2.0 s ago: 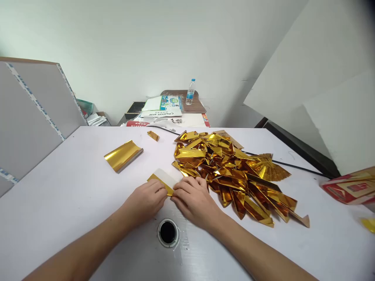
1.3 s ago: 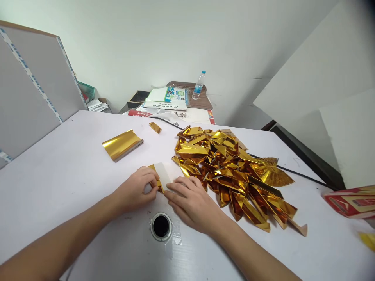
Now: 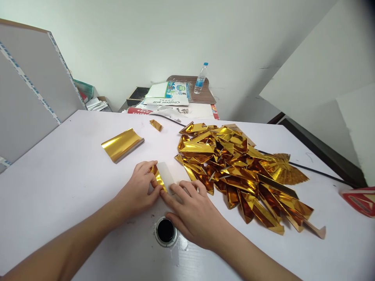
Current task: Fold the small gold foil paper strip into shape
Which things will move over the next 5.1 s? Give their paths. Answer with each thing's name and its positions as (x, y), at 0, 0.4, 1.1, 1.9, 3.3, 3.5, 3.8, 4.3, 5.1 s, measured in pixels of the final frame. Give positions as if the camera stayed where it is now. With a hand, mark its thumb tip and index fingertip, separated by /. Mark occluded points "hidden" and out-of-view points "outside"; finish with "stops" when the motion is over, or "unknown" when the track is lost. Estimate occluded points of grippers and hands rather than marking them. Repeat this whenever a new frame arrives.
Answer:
small gold foil paper strip with white backing: (162, 178) (163, 176) (162, 176) (164, 182) (164, 193) (164, 188) (164, 186) (164, 183) (167, 179)
left hand: (158, 184)/(154, 189) (159, 184)/(154, 189) (158, 185)/(153, 189) (150, 187)/(164, 192) (160, 196)/(168, 189) (159, 189)/(169, 179) (157, 187)/(169, 181) (161, 191)/(171, 175) (166, 204)/(165, 200)
right hand: (165, 211)/(160, 191) (163, 213)/(160, 190) (157, 225)/(163, 195) (170, 206)/(171, 194) (177, 201)/(169, 192) (175, 196)/(171, 181) (169, 206)/(167, 194) (169, 208)/(166, 204) (167, 199)/(165, 199)

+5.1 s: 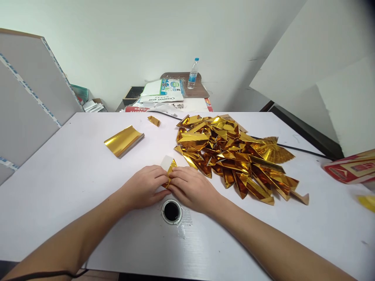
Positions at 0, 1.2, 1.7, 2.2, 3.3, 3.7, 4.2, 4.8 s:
small gold foil paper strip with white backing: (169, 168) (168, 175) (169, 176) (174, 175) (172, 161) (173, 162) (172, 164) (170, 165)
right hand: (171, 185)/(169, 186) (167, 193)/(171, 189) (167, 193)/(171, 189) (164, 186)/(169, 180) (168, 177)/(170, 177) (168, 176)/(171, 176) (169, 178)/(169, 178) (172, 175)/(173, 179)

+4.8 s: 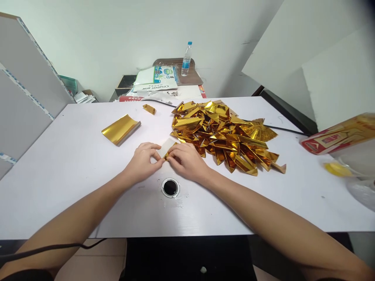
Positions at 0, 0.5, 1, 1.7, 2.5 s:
left hand: (163, 159)/(159, 163) (158, 161)/(163, 164) (159, 161)/(164, 163) (159, 162)/(162, 165) (156, 163)/(158, 167)
right hand: (168, 158)/(170, 161) (168, 156)/(170, 161) (168, 155)/(170, 160) (168, 158)/(165, 159) (180, 160)/(174, 163)

